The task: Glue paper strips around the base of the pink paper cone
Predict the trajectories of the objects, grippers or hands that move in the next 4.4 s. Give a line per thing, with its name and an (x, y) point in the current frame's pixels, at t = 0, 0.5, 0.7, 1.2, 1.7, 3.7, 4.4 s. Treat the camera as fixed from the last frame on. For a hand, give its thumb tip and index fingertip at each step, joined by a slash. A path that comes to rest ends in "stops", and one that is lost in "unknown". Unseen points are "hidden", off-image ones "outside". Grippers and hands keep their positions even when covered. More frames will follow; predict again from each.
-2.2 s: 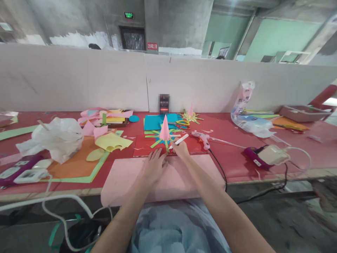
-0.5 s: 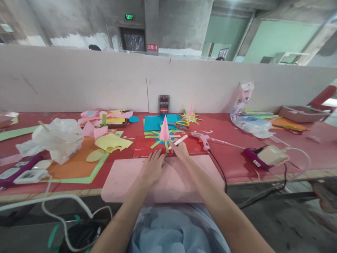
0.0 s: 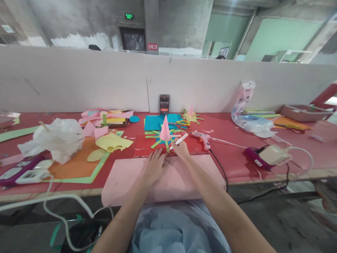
right hand: (172, 143)/(175, 146) (171, 142)/(175, 146) (171, 142)/(175, 146) (169, 143)/(174, 147) (173, 137)/(172, 140) (172, 139)/(172, 137) (170, 141)/(174, 145)

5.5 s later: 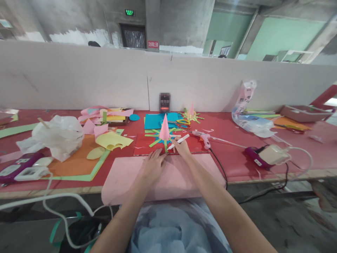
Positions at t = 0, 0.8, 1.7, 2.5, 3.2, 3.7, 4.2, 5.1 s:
yellow paper sheet with cutouts: (113, 141) (113, 141) (113, 141) (113, 141) (113, 141) (113, 141) (119, 139) (129, 128)
left hand: (164, 160)/(167, 154) (164, 160)/(167, 154) (164, 160)/(167, 154) (164, 161)/(167, 154) (164, 160)/(167, 154) (158, 153)/(159, 146) (120, 141)/(117, 141) (148, 132)/(149, 129)
right hand: (171, 140)/(176, 145) (171, 140)/(176, 145) (171, 140)/(176, 145) (171, 139)/(176, 144) (173, 137)/(176, 143) (174, 137)/(177, 143) (174, 137)/(176, 142) (178, 134)/(178, 140)

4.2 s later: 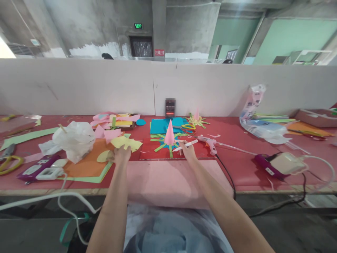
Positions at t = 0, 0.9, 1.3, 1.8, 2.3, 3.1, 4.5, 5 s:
white marker pen: (186, 145) (188, 145) (198, 146) (218, 146) (198, 142) (177, 150) (182, 145) (190, 144)
yellow paper sheet with cutouts: (126, 143) (136, 132) stops
left hand: (127, 145)/(124, 145) (153, 137)/(155, 134) (160, 145)/(160, 138) (161, 145)/(160, 140) (159, 145)/(159, 141) (166, 142)/(160, 132) (169, 148)/(168, 137) (169, 148)/(168, 141)
right hand: (179, 142)/(181, 147) (183, 139)/(183, 145) (197, 138)/(196, 139) (215, 149)/(214, 143) (196, 142)/(196, 139) (174, 147)/(172, 147) (178, 144)/(179, 142) (189, 140)/(188, 138)

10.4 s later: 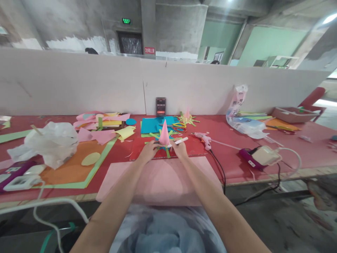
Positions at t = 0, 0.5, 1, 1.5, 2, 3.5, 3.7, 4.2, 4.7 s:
left hand: (158, 147)/(163, 146) (158, 147)/(163, 146) (159, 147)/(164, 146) (159, 146)/(163, 145) (159, 149)/(165, 148) (165, 161)/(167, 153) (170, 168)/(170, 157) (169, 167)/(170, 158) (169, 167)/(171, 160)
right hand: (171, 141)/(172, 146) (172, 142)/(174, 146) (179, 137)/(178, 143) (173, 138)/(176, 143) (170, 142)/(173, 147) (175, 140)/(176, 148) (173, 140)/(176, 148) (173, 140)/(174, 139) (172, 142)/(172, 142)

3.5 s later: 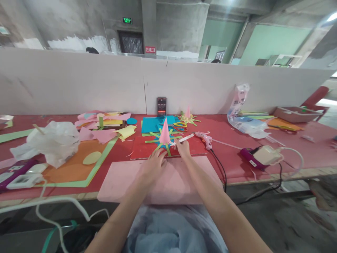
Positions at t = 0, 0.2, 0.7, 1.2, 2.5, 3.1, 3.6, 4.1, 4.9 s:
white marker pen: (182, 140) (182, 140) (181, 143) (181, 144) (183, 145) (172, 151) (172, 151) (184, 145) (179, 145)
left hand: (166, 160)/(168, 153) (171, 168)/(171, 157) (170, 167)/(171, 158) (170, 167)/(172, 159) (170, 167)/(172, 160) (169, 167)/(171, 161) stops
right hand: (176, 139)/(176, 148) (174, 140)/(177, 148) (174, 140)/(174, 138) (172, 141)/(173, 142) (174, 139)/(172, 140) (167, 146)/(166, 145) (168, 146)/(166, 145) (174, 140)/(173, 146) (170, 145)/(175, 149)

